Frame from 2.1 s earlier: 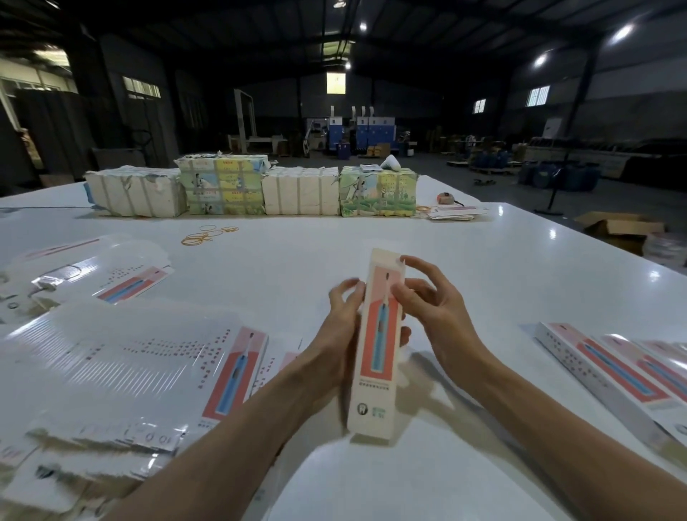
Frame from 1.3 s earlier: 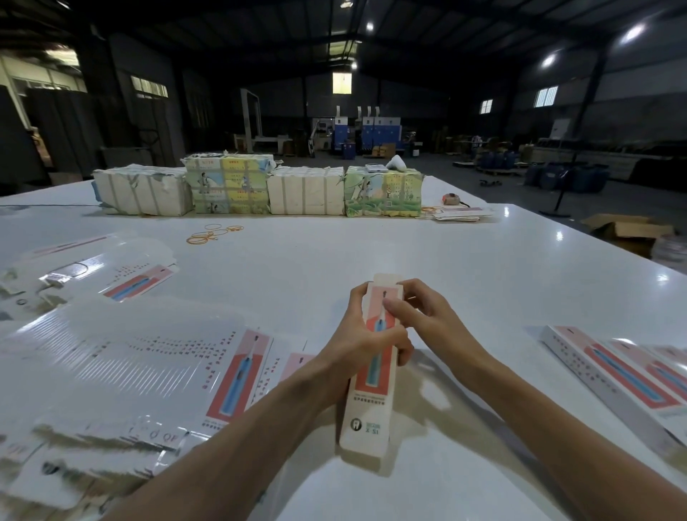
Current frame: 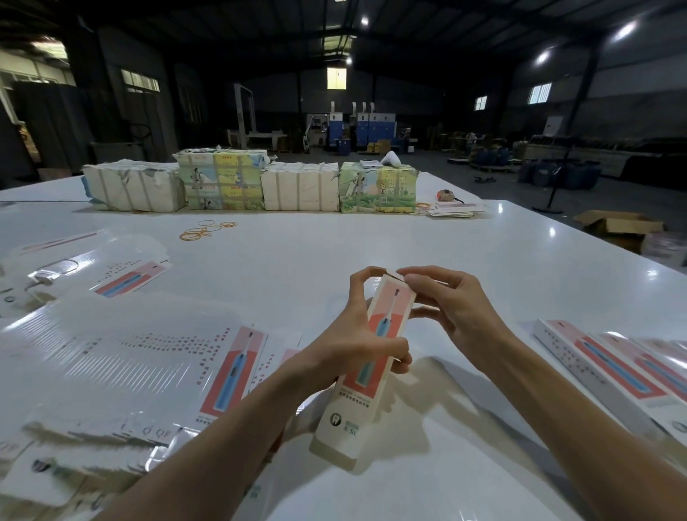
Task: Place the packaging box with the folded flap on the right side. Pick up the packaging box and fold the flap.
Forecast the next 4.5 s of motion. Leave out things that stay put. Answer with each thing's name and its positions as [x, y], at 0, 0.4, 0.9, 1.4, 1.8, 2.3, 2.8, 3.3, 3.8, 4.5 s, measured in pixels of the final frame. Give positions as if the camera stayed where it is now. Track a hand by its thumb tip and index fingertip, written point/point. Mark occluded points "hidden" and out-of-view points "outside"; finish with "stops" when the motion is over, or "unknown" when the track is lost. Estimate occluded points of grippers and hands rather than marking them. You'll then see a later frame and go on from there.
white and pink toothbrush box: [368, 363] [368, 367] [364, 359] [377, 339] [422, 314] [575, 363] [606, 377] stops
white and pink toothbrush box: [224, 380] [224, 380] [224, 380] [224, 380] [224, 380] [224, 380] [224, 380] [224, 380] [215, 387] [353, 330]
left hand: [412, 350]/[385, 272] [414, 355]/[392, 279] [404, 337]/[376, 272] [366, 299]/[353, 268] [390, 288]/[374, 273] [395, 334]/[415, 325] [385, 322]/[403, 326] [291, 329]/[262, 311] [258, 356]/[220, 305] [379, 286]/[380, 267]
right hand: [411, 274]/[399, 276] [412, 284]/[399, 286] [393, 287]/[386, 282] [376, 300]/[385, 278] [414, 331]/[421, 296] [572, 370]/[573, 341] [448, 297]/[457, 305] [399, 312]/[401, 326] [395, 315]/[394, 322] [412, 277]/[407, 277]

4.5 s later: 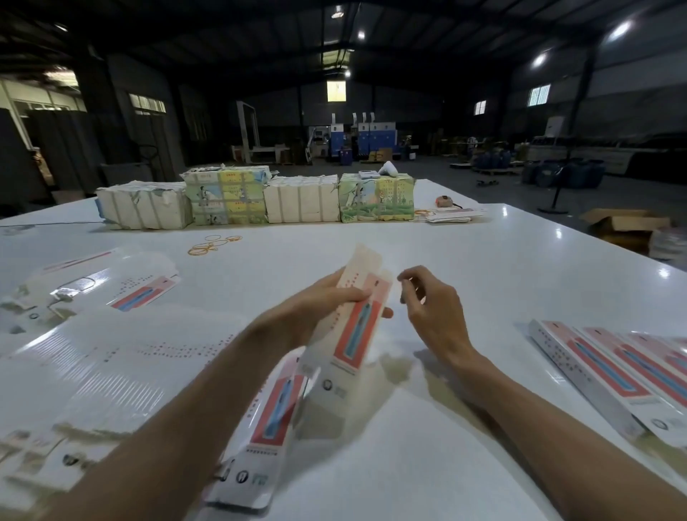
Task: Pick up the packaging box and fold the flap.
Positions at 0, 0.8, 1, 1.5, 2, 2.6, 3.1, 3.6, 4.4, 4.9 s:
white and pink toothbrush box: [350, 333] [356, 353] [356, 351] [345, 343] [366, 337] [362, 351] [369, 362] [366, 361] [364, 358] [359, 357]
left hand: [373, 291]/[374, 273] [359, 288]/[391, 318] [361, 283]/[399, 320] [354, 280]/[375, 314] [353, 277]/[346, 257] [393, 332]/[361, 274] [407, 344]/[379, 283] [402, 342]/[375, 285] [402, 347]/[376, 275] [392, 341]/[365, 277]
right hand: [405, 281]/[401, 281] [381, 286]/[380, 294] [387, 281]/[385, 289] [380, 280]/[379, 268] [377, 278]/[382, 257] [367, 295]/[369, 282] [399, 278]/[389, 276] [395, 273]/[380, 278] [399, 280]/[386, 277] [386, 284]/[377, 284]

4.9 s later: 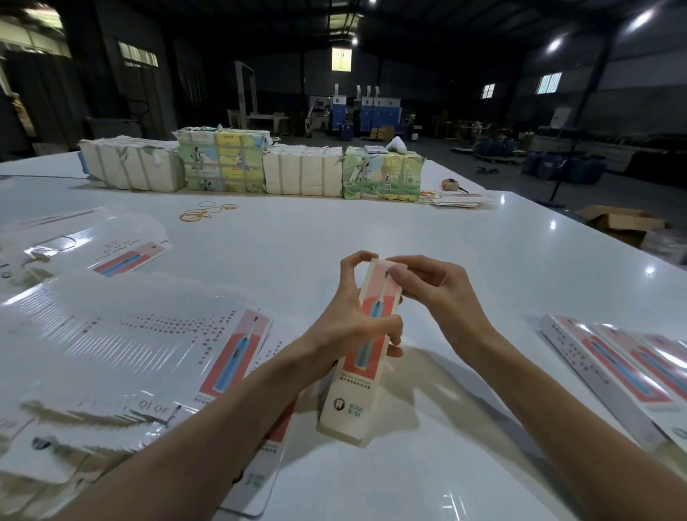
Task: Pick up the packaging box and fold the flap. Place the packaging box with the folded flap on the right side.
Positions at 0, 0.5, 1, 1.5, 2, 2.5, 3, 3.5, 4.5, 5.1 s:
white and pink toothbrush box: [365, 344] [370, 345] [378, 304] [544, 341] [600, 367] stops
white and pink toothbrush box: [225, 362] [225, 362] [225, 362] [225, 362] [225, 362] [225, 376] [227, 341] [371, 329] [379, 333] [378, 340]
left hand: [401, 329]/[377, 258] [407, 326]/[383, 266] [366, 258]/[352, 246] [382, 302]/[391, 284] [384, 309]/[399, 307] [268, 348]/[232, 315] [256, 308]/[233, 294] [369, 261]/[396, 291] [383, 264]/[417, 305] [384, 267]/[413, 310]
right hand: [399, 268]/[388, 266] [399, 270]/[387, 270] [354, 317]/[373, 280] [545, 351]/[549, 327] [506, 314]/[514, 305] [407, 307]/[409, 319] [401, 303]/[401, 316] [404, 264]/[404, 240] [408, 263]/[396, 281] [402, 261]/[390, 285]

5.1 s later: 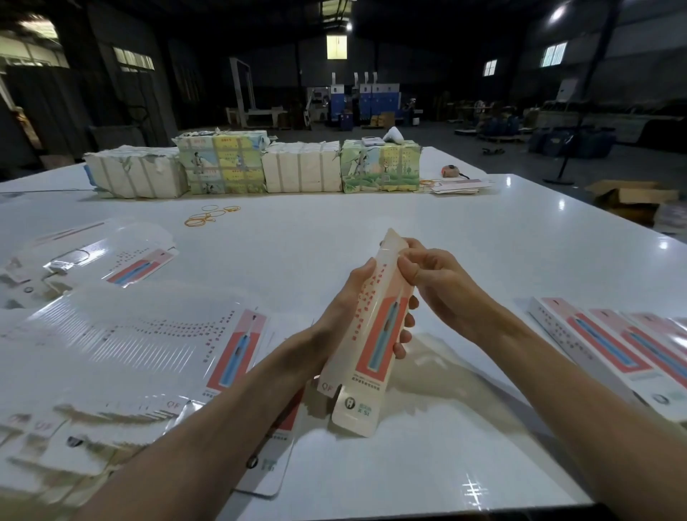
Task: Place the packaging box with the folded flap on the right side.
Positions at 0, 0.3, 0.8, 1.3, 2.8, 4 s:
white and pink toothbrush box: [375, 333] [359, 322] [375, 315] [367, 327] [370, 338] [379, 332]
left hand: [378, 263]/[408, 302] [362, 254]/[388, 290] [356, 252]/[345, 232] [405, 305]/[370, 245] [413, 327]/[379, 250] [395, 289]/[369, 248]
right hand: [395, 256]/[386, 279] [383, 255]/[382, 241] [385, 257]/[391, 233] [380, 263]/[379, 251] [405, 251]/[395, 251] [392, 261]/[391, 244]

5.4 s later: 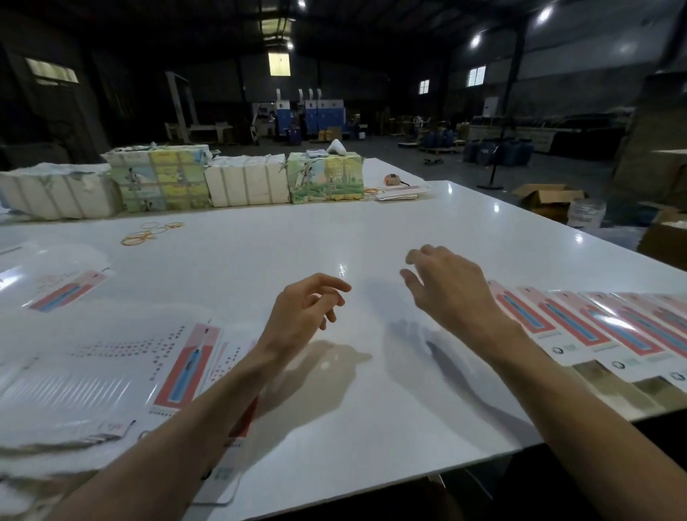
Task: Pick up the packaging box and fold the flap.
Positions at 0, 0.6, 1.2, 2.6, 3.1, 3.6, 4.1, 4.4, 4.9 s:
white and pink toothbrush box: [179, 374] [181, 398] [212, 374] [316, 334] [317, 319] [322, 321] [318, 335] [322, 341] [320, 344]
left hand: [329, 297]/[346, 293] [264, 371]/[217, 358] [240, 338]/[229, 343] [320, 272]/[350, 315] [301, 262]/[340, 290] [355, 307]/[307, 245] [353, 315]/[309, 260] [362, 323]/[326, 262] [356, 328]/[326, 268]
right hand: [404, 268]/[410, 265] [352, 292]/[352, 303] [349, 295]/[348, 306] [346, 262]/[336, 278] [326, 268]/[334, 236] [325, 268]/[331, 240] [320, 274]/[320, 266] [348, 257]/[338, 251] [348, 251]/[332, 261]

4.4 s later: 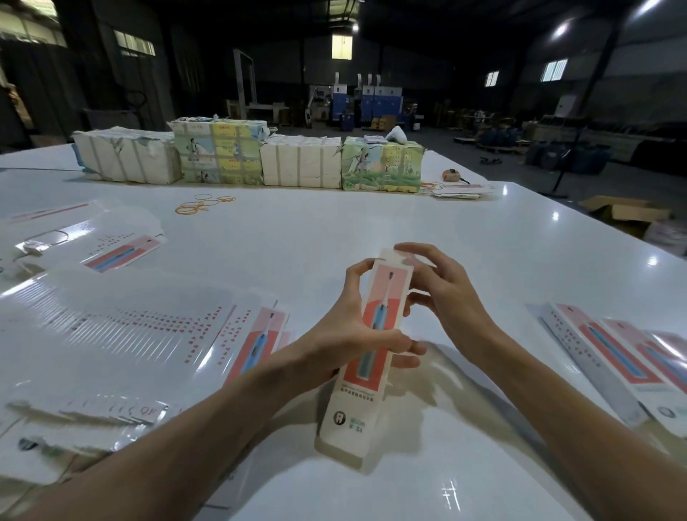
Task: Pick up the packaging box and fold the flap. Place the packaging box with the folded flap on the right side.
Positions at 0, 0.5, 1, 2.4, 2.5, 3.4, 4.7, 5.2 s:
white and pink toothbrush box: [370, 349] [367, 352] [372, 356] [368, 353] [368, 350] [589, 349] [631, 366] [631, 366]
white and pink toothbrush box: [248, 354] [248, 354] [248, 354] [248, 354] [248, 354] [248, 354] [247, 349] [364, 334]
left hand: [419, 336]/[384, 260] [410, 340]/[382, 266] [415, 348]/[385, 262] [407, 320]/[373, 261] [402, 305]/[367, 259] [381, 312]/[405, 309] [294, 319]/[261, 298] [378, 270]/[389, 280]
right hand: [409, 258]/[398, 249] [411, 251]/[391, 260] [408, 263]/[399, 263] [395, 268]/[384, 266] [389, 271]/[379, 262] [578, 352]/[588, 330] [397, 293]/[397, 308] [395, 263]/[390, 244]

